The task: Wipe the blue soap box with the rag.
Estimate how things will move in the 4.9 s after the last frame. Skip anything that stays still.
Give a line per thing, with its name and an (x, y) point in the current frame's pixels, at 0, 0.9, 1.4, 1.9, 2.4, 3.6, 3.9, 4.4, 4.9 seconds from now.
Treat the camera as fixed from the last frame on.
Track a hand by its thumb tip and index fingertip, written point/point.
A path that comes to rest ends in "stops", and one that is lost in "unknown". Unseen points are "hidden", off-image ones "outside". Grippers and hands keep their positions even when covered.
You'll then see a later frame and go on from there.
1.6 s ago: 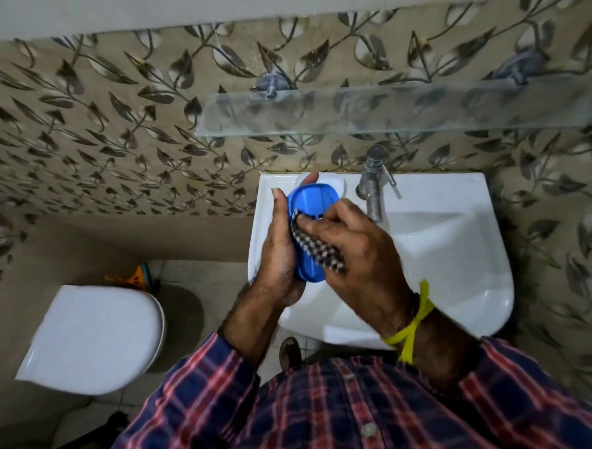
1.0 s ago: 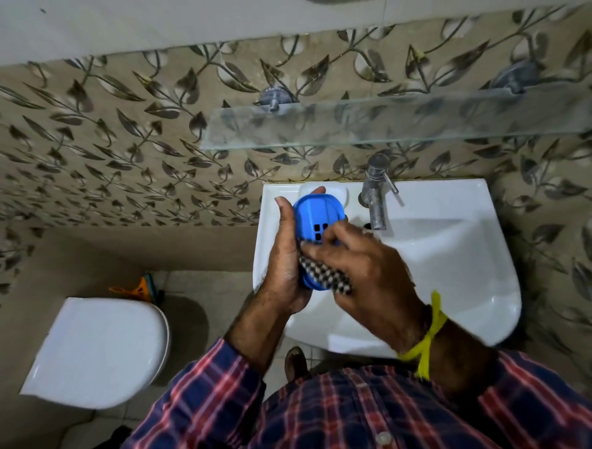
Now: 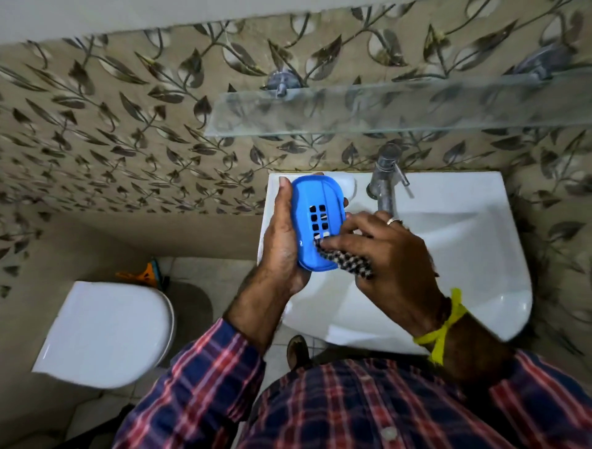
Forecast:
blue soap box: (318, 223) (334, 222) (329, 233) (320, 225) (312, 211) (325, 233) (313, 231) (319, 247) (348, 252)
black and white checkered rag: (348, 261) (351, 226) (352, 210) (344, 215) (344, 229) (374, 269) (357, 272) (387, 244) (362, 239)
left hand: (287, 179)/(342, 208) (310, 173)/(347, 195) (308, 186)/(327, 183) (295, 182)/(323, 193) (282, 171)/(307, 185) (313, 190)/(302, 194) (308, 195)/(311, 212) (304, 215)/(328, 208) (329, 211)/(354, 200)
right hand: (359, 253)/(326, 240) (358, 232)/(336, 196) (351, 213)/(336, 182) (345, 222)/(329, 190) (348, 228)/(326, 207) (368, 250)/(363, 255) (349, 247)/(346, 262) (377, 224)/(378, 206) (366, 242)/(352, 212)

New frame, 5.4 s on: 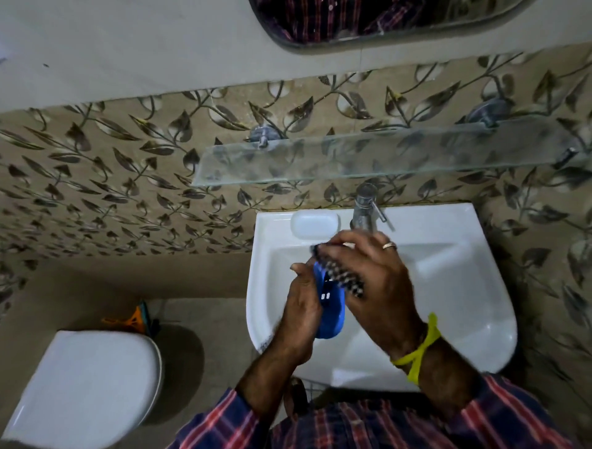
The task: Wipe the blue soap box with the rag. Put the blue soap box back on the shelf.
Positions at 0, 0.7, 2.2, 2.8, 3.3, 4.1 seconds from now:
blue soap box: (329, 298) (316, 289) (314, 154) (334, 147) stops
black and white checkered rag: (341, 274) (346, 264) (385, 278) (389, 267) (383, 269) (393, 272)
left hand: (299, 257)/(340, 248) (309, 260)/(319, 249) (322, 168)/(288, 156) (340, 145)/(291, 138) (307, 226)/(301, 228) (295, 227)/(293, 222)
right hand: (343, 264)/(326, 245) (336, 260)/(328, 242) (381, 240)/(384, 247) (384, 229)/(386, 231) (379, 235)/(382, 239) (393, 239)/(393, 242)

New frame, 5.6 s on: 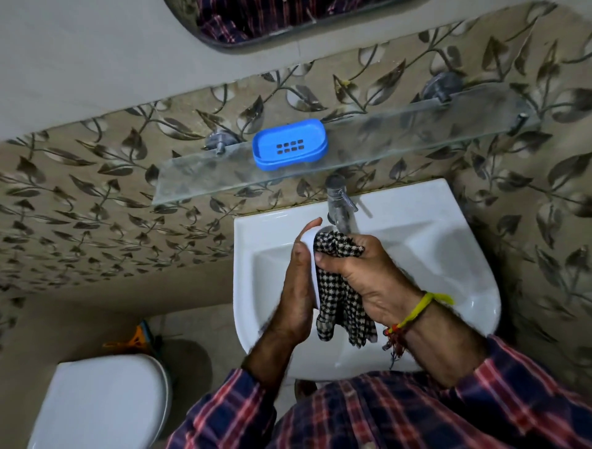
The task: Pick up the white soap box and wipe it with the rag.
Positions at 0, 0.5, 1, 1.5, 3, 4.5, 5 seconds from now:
black and white checkered rag: (340, 286) (330, 285) (339, 290) (339, 305) (326, 307) (326, 316) (343, 313)
white soap box: (315, 262) (302, 263) (313, 257) (313, 256) (295, 292) (293, 280) (302, 303)
left hand: (304, 237)/(320, 222) (296, 232)/(321, 219) (296, 223)/(326, 210) (292, 226)/(327, 221) (278, 253)/(311, 244) (278, 224)/(308, 239) (317, 298)/(306, 247)
right hand: (312, 256)/(312, 249) (307, 255)/(304, 248) (313, 264)/(310, 261) (311, 279)/(309, 280) (301, 283)/(307, 287) (300, 310)/(302, 311) (303, 280)/(309, 284)

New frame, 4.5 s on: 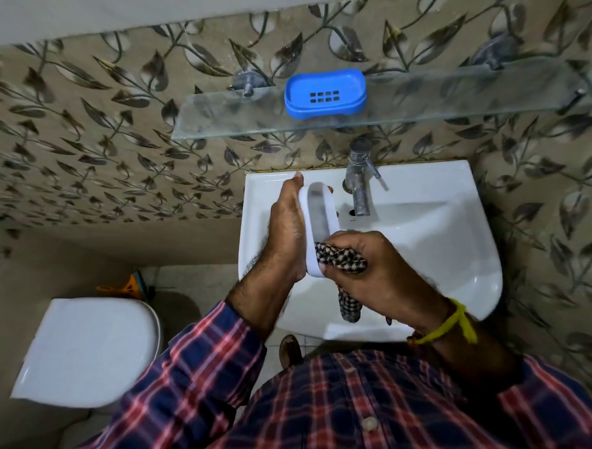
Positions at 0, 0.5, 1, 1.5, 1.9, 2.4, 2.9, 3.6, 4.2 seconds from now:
black and white checkered rag: (345, 270) (369, 266) (338, 261) (334, 273) (330, 226) (332, 236) (322, 258) (315, 257) (313, 226)
white soap box: (320, 229) (334, 245) (313, 223) (315, 227) (323, 254) (327, 243) (313, 230) (310, 224) (315, 244)
left hand: (306, 174)/(333, 196) (343, 249)/(335, 199) (284, 185)/(315, 199) (289, 186)/(319, 199) (306, 206)/(352, 218) (284, 202)/(344, 214) (265, 193)/(325, 207) (271, 183)/(320, 197) (290, 188)/(326, 206)
right hand: (320, 261)/(321, 263) (330, 230)/(339, 233) (305, 252)/(313, 247) (312, 265)/(309, 264) (318, 229)/(314, 217) (325, 238)/(313, 221) (312, 256)/(301, 253) (324, 259)/(313, 252) (310, 229)/(307, 213)

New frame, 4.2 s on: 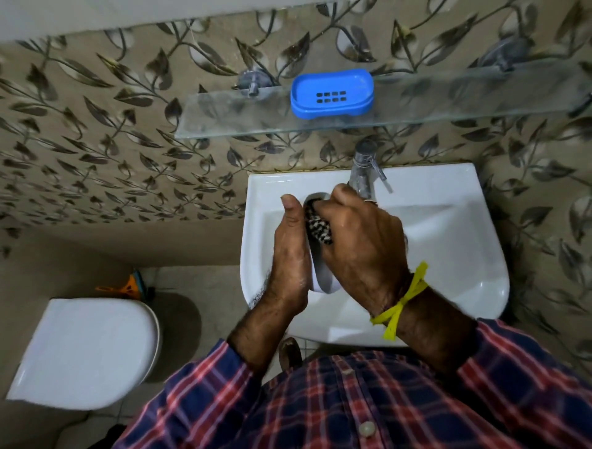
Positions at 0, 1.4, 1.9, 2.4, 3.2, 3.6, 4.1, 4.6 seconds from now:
black and white checkered rag: (319, 228) (337, 247) (344, 244) (342, 228) (342, 238) (336, 247) (335, 238) (348, 235)
white soap box: (321, 246) (297, 250) (287, 234) (291, 218) (307, 228) (287, 225) (294, 229) (294, 226)
left hand: (298, 188)/(332, 207) (284, 236)/(293, 228) (280, 218)/(287, 212) (289, 198)/(293, 192) (301, 222)/(310, 214) (282, 218)/(292, 207) stops
right hand: (317, 231)/(313, 215) (338, 247)/(304, 221) (339, 236)/(312, 210) (318, 220)/(320, 186) (340, 218)/(311, 205) (344, 235)/(303, 213) (346, 227)/(307, 207) (350, 226)/(318, 198)

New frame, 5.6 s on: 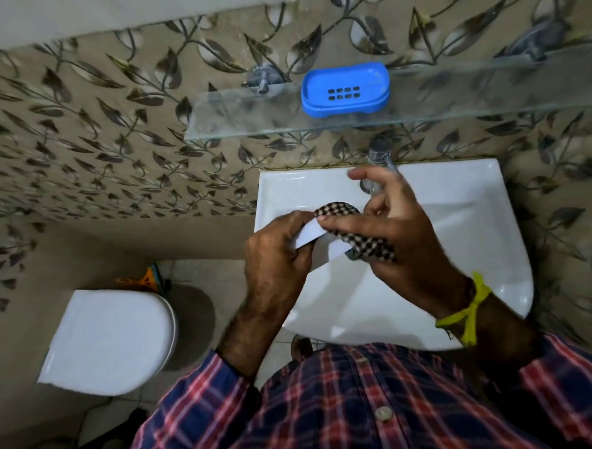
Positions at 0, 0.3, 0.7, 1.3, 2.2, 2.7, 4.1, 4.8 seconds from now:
black and white checkered rag: (357, 237) (366, 233) (350, 242) (340, 244) (326, 279) (336, 275) (338, 266) (358, 231)
white soap box: (321, 241) (320, 238) (301, 238) (286, 237) (295, 248) (284, 258) (290, 212) (329, 241)
left hand: (306, 233)/(312, 213) (300, 228)/(305, 215) (297, 218)/(297, 215) (279, 212)/(279, 205) (290, 238)/(300, 225) (273, 242)/(270, 231) (288, 181)/(273, 181) (298, 207)/(323, 187)
right hand: (356, 234)/(322, 212) (366, 235)/(336, 200) (356, 234)/(325, 206) (345, 235)/(317, 201) (346, 253)/(311, 238) (336, 260)/(307, 242) (342, 242)/(331, 223) (357, 232)/(345, 207)

